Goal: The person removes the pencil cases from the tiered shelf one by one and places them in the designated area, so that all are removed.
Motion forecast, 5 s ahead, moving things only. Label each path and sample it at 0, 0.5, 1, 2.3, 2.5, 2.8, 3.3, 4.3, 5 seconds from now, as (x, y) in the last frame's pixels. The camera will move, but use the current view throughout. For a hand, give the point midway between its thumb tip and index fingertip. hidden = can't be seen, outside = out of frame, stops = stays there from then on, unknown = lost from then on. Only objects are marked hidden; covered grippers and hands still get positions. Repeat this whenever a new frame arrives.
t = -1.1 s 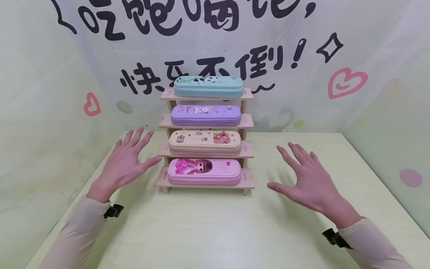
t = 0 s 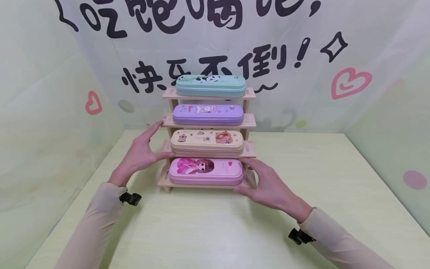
pink pencil case with girl picture: (206, 170) (206, 170) (206, 170) (207, 171) (207, 171) (208, 172) (210, 172) (211, 173) (222, 177)
right hand: (237, 174) (234, 173) (234, 173) (232, 173) (232, 173) (232, 175) (233, 174) (235, 175) (247, 178)

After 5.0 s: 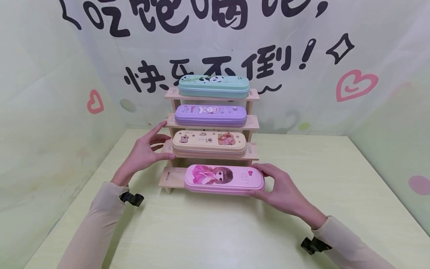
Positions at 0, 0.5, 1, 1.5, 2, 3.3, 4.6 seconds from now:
pink pencil case with girl picture: (224, 179) (244, 180) (264, 186) (288, 187) (300, 179) (299, 156) (298, 149)
right hand: (250, 181) (271, 183) (293, 190) (318, 191) (333, 184) (324, 157) (322, 148)

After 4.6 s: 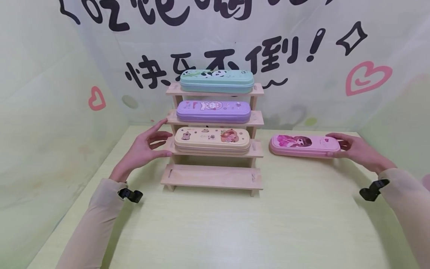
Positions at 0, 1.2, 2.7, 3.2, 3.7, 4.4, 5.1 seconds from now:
right hand: (330, 145) (327, 145) (326, 145) (333, 142) (325, 149) (298, 158) (261, 149)

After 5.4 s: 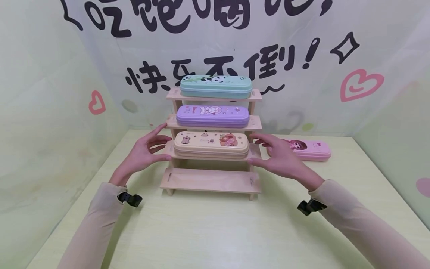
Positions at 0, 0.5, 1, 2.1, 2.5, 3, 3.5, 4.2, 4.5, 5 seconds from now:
cream pencil case with cartoon pictures: (212, 143) (212, 143) (211, 143) (212, 144) (213, 145) (213, 145) (215, 146) (215, 146) (217, 147) (223, 147)
right hand: (249, 149) (243, 147) (239, 145) (239, 146) (241, 146) (240, 145) (241, 146) (242, 147) (244, 147) (249, 147)

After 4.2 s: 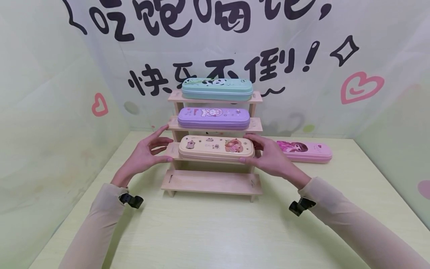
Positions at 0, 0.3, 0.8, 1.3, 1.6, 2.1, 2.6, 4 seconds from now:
cream pencil case with cartoon pictures: (216, 148) (219, 149) (224, 149) (232, 151) (240, 152) (260, 153) (284, 155) (312, 168)
right hand: (243, 148) (245, 149) (250, 149) (259, 151) (269, 152) (291, 155) (318, 158) (340, 169)

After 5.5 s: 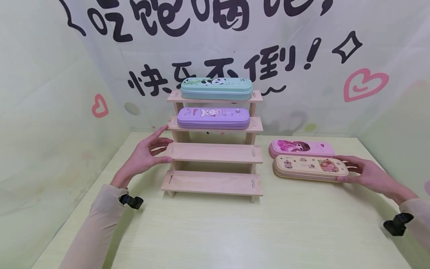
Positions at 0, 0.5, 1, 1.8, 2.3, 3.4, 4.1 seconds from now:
cream pencil case with cartoon pictures: (310, 167) (310, 167) (310, 168) (309, 167) (309, 168) (293, 170) (293, 170)
right hand: (339, 169) (338, 169) (338, 168) (339, 168) (339, 167) (302, 156) (262, 131)

